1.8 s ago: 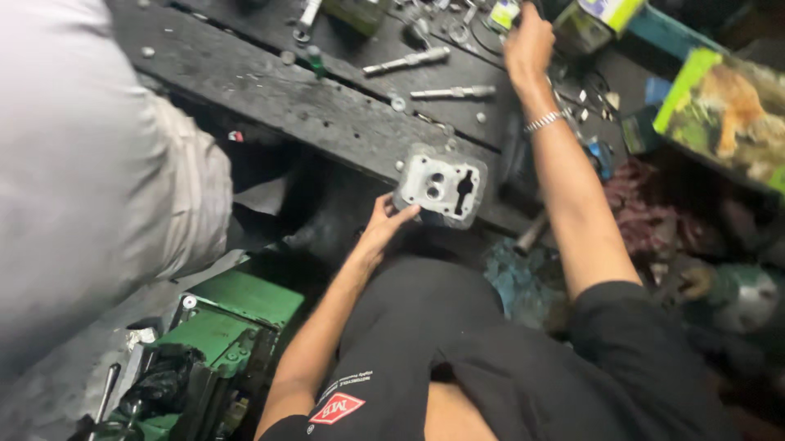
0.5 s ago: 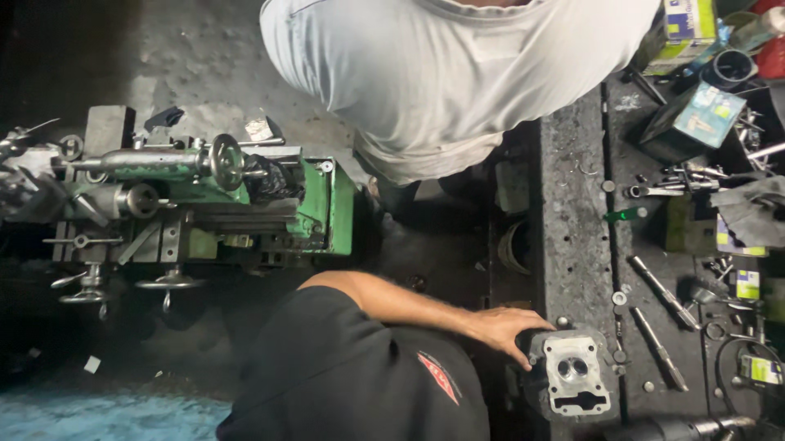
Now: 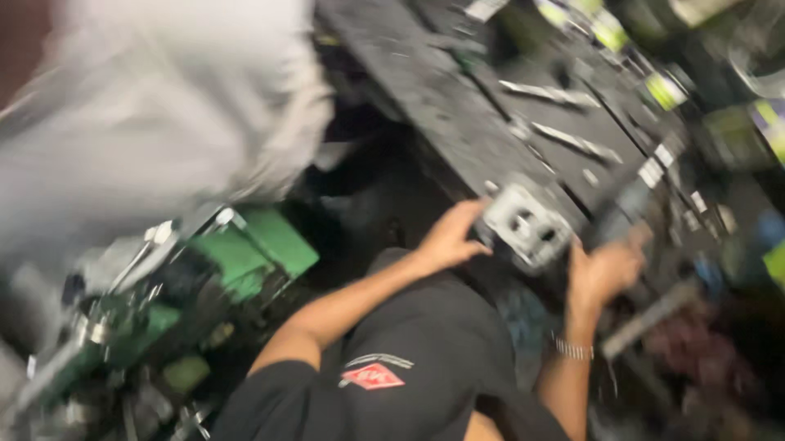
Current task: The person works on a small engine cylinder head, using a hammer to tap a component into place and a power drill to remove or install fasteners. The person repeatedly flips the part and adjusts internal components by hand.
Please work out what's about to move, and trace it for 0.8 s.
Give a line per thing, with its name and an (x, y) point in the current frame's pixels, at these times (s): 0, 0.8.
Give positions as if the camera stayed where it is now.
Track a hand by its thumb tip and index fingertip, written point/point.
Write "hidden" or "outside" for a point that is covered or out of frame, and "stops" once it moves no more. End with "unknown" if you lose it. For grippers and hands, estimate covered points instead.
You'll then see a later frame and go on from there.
aluminum engine cylinder head: (525, 228) (496, 219)
gray power drill: (623, 211) outside
left hand: (488, 253)/(487, 203) (459, 246)/(462, 199)
right hand: (573, 243)/(628, 244) (699, 371)/outside

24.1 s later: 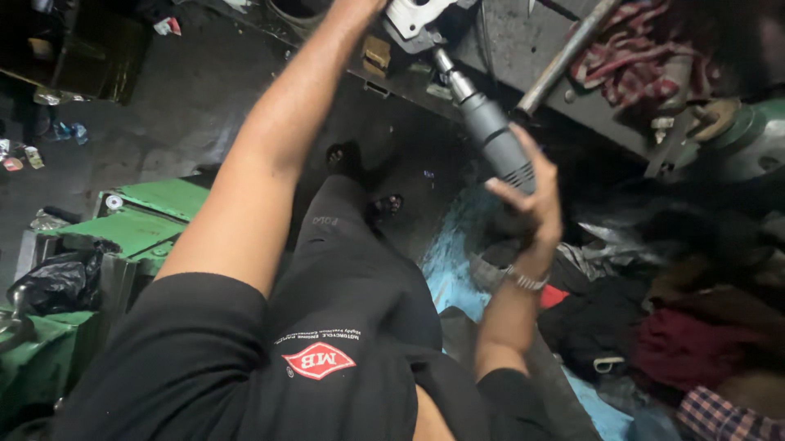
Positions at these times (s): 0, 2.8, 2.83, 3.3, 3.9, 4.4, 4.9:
gray power drill: (493, 135) (421, 151) (420, 151) (451, 149) (488, 75) (459, 3) (491, 44)
right hand: (492, 189)/(511, 134) (403, 188)/(429, 159) (400, 187)/(430, 157) (422, 190)/(473, 157) (467, 132)/(524, 80) (450, 74)/outside (468, 105)/(532, 40)

